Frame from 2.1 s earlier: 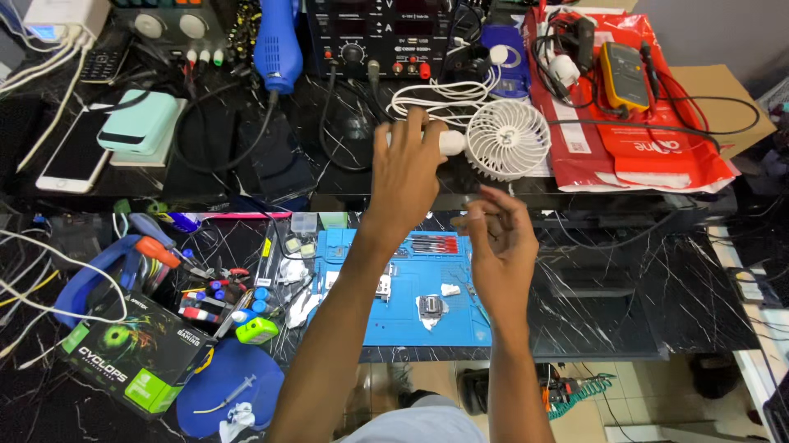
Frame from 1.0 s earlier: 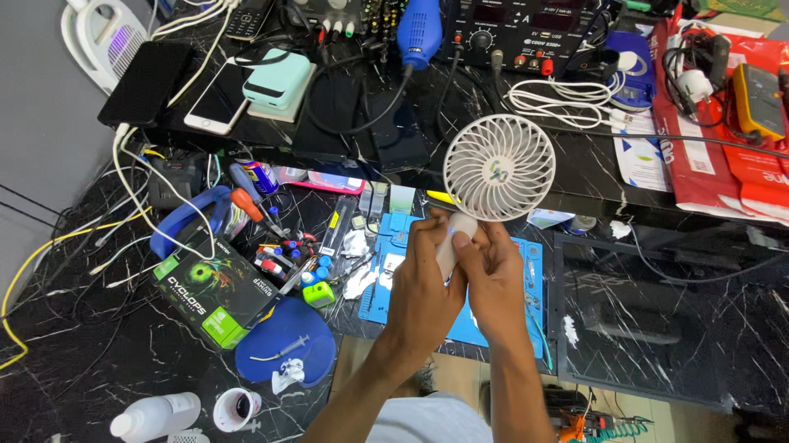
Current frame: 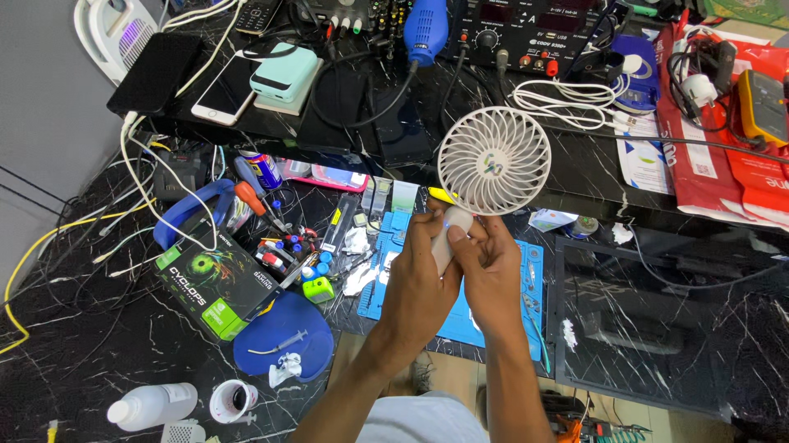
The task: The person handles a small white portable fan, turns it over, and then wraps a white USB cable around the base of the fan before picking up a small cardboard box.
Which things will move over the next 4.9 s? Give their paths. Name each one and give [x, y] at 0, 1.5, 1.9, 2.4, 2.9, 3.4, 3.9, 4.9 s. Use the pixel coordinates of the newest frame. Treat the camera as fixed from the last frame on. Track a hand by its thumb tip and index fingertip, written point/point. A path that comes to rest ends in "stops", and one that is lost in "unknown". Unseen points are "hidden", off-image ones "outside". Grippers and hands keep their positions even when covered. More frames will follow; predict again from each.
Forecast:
white portable fan: [487, 175] [517, 188] [650, 219] [598, 216] [598, 228] [622, 235] [592, 209] [597, 210]
left hand: [462, 244]/[445, 225] [480, 247]/[461, 222] [551, 232]/[554, 194] [562, 240]/[581, 169] [558, 245]/[578, 191] [543, 213]/[542, 159] [596, 281]/[594, 189] [598, 280]/[592, 182]
right hand: [455, 230]/[465, 195] [498, 225]/[502, 199] [602, 242]/[668, 187] [593, 221]/[618, 195] [577, 232]/[613, 201] [617, 233]/[642, 213] [583, 215]/[607, 186] [583, 217]/[599, 179]

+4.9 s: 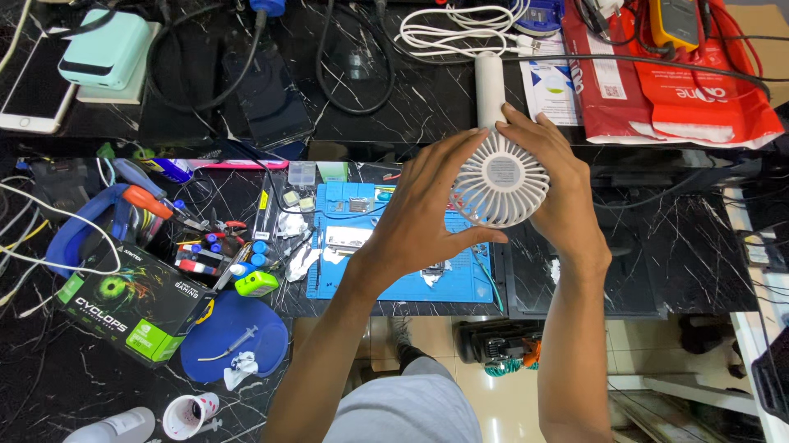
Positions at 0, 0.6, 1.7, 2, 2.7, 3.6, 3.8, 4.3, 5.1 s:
white portable fan: [498, 164] [496, 164] [503, 168] [502, 163] [497, 148] [491, 138] stops
coiled white USB cable: [459, 32] [459, 32] [481, 31] [486, 22] [497, 19] [505, 30] [498, 29] [502, 26] [501, 23]
left hand: [508, 239]/[487, 134] [505, 238]/[483, 135] [438, 64]/[462, 35] [463, 60]/[470, 11] [442, 28]/[471, 34] [480, 44]/[501, 18] [467, 46]/outside [473, 43]/[508, 1] [451, 51]/[497, 12]
right hand: [488, 171]/[497, 127] [489, 177]/[500, 128] [501, 182]/[509, 132] [500, 177]/[507, 127] [499, 163]/[504, 114] [491, 161]/[506, 96] [493, 160]/[511, 93] [490, 164]/[510, 97] [501, 166]/[496, 116]

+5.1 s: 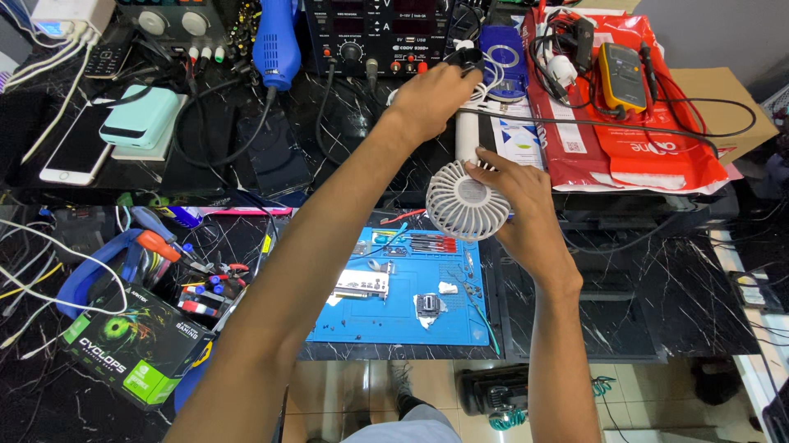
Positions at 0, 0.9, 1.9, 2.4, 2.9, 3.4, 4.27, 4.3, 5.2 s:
coiled white USB cable: [475, 90] [474, 95] [466, 106] [447, 107] stops
left hand: [434, 112]/[472, 81] [431, 110]/[461, 88] [435, 138]/[474, 71] [410, 137]/[430, 84] [405, 240]/[413, 212] [402, 294]/[414, 266] [419, 323]/[418, 288] [419, 323]/[419, 288] [418, 308]/[419, 277]
right hand: [477, 210]/[468, 167] [482, 212]/[469, 168] [476, 211]/[468, 156] [475, 221]/[490, 151] [465, 226]/[515, 172] [485, 280]/[500, 269] [432, 321]/[434, 286] [432, 321]/[434, 285] [430, 308]/[430, 274]

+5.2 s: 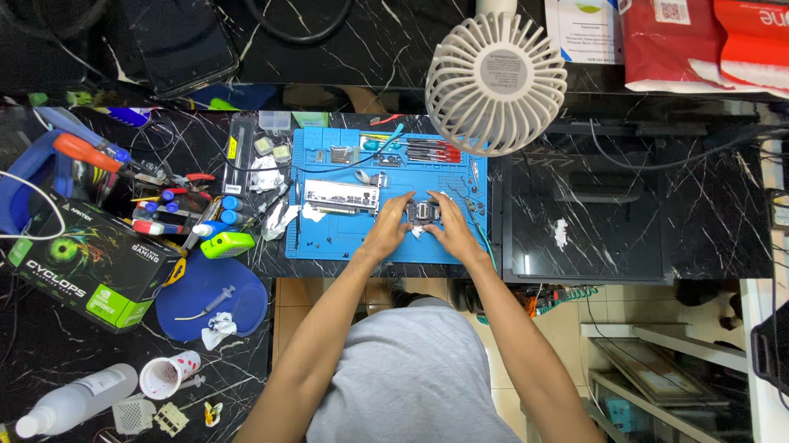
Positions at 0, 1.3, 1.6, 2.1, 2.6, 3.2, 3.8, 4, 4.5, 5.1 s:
long white charging cable: [43, 197] [43, 197] [43, 197] [43, 197] [43, 197] [43, 197] [43, 197] [43, 197] outside outside
left hand: [413, 226]/[415, 192] [410, 223]/[412, 192] [411, 223]/[412, 191] [411, 223]/[412, 191] [413, 221]/[413, 189] [381, 219]/[374, 192] outside outside outside outside
right hand: [426, 227]/[428, 189] [427, 225]/[428, 191] [425, 224]/[429, 190] [425, 223]/[430, 191] [424, 222]/[429, 190] [387, 225]/[397, 207] outside outside outside outside

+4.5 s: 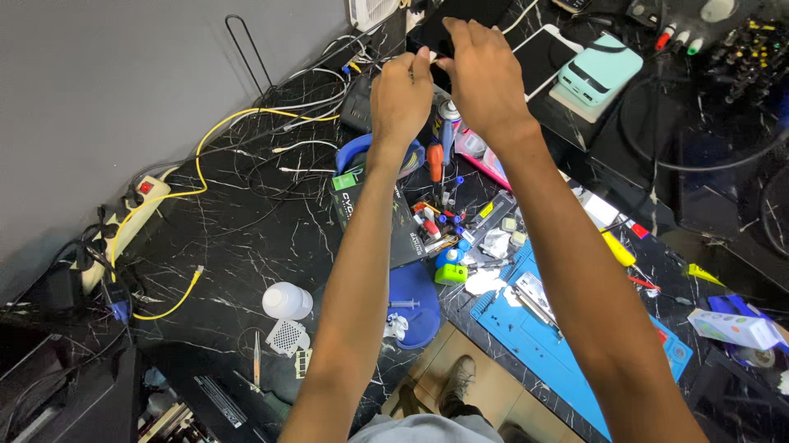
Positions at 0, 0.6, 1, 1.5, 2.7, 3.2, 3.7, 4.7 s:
long white charging cable: [432, 58] [404, 128] [441, 202] [480, 215] [441, 63] [454, 122] [485, 154] [529, 232]
left hand: [424, 50]/[422, 87] [465, 175]/[477, 202] [774, 418]/[761, 412] outside [484, 63]/[408, 5] [472, 65]/[396, 0] [471, 63]/[458, 27] outside
right hand: [444, 58]/[447, 21] [499, 83]/[497, 58] outside/[727, 333] outside [414, 97]/[422, 80] [483, 104]/[491, 123] [564, 117]/[595, 146] outside

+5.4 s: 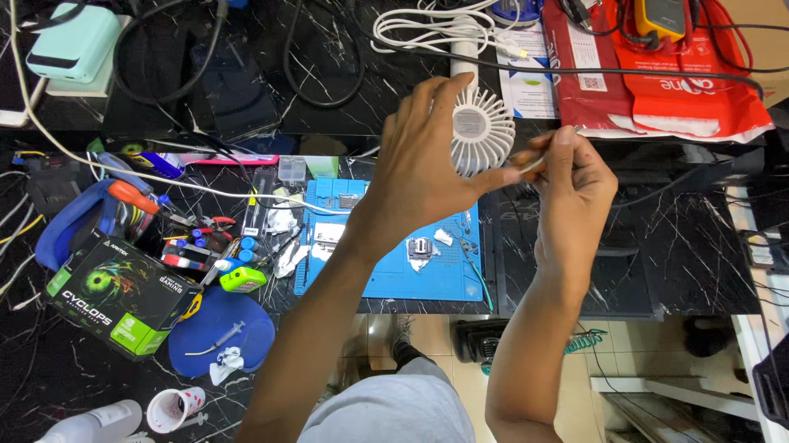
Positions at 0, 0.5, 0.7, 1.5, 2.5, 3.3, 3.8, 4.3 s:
white portable fan: [473, 119] [470, 117] [456, 123] [358, 125] [480, 117] [479, 109] [469, 122] [471, 124]
long white charging cable: [240, 194] [240, 195] [205, 205] [78, 228] [160, 199] [166, 203] [150, 174] [241, 180]
left hand: [519, 177]/[471, 77] [503, 172]/[458, 70] [458, 149]/[434, 77] [227, 107]/[227, 58] [416, 123]/[438, 99] [419, 117]/[434, 109] [440, 92]/[454, 58] [458, 86]/[462, 69]
right hand: [566, 132]/[533, 149] [559, 126]/[530, 151] [514, 141]/[491, 167] [234, 79]/[243, 87] [471, 61]/[483, 92] [470, 78]/[475, 93] [452, 110]/[467, 137] [547, 130]/[537, 155]

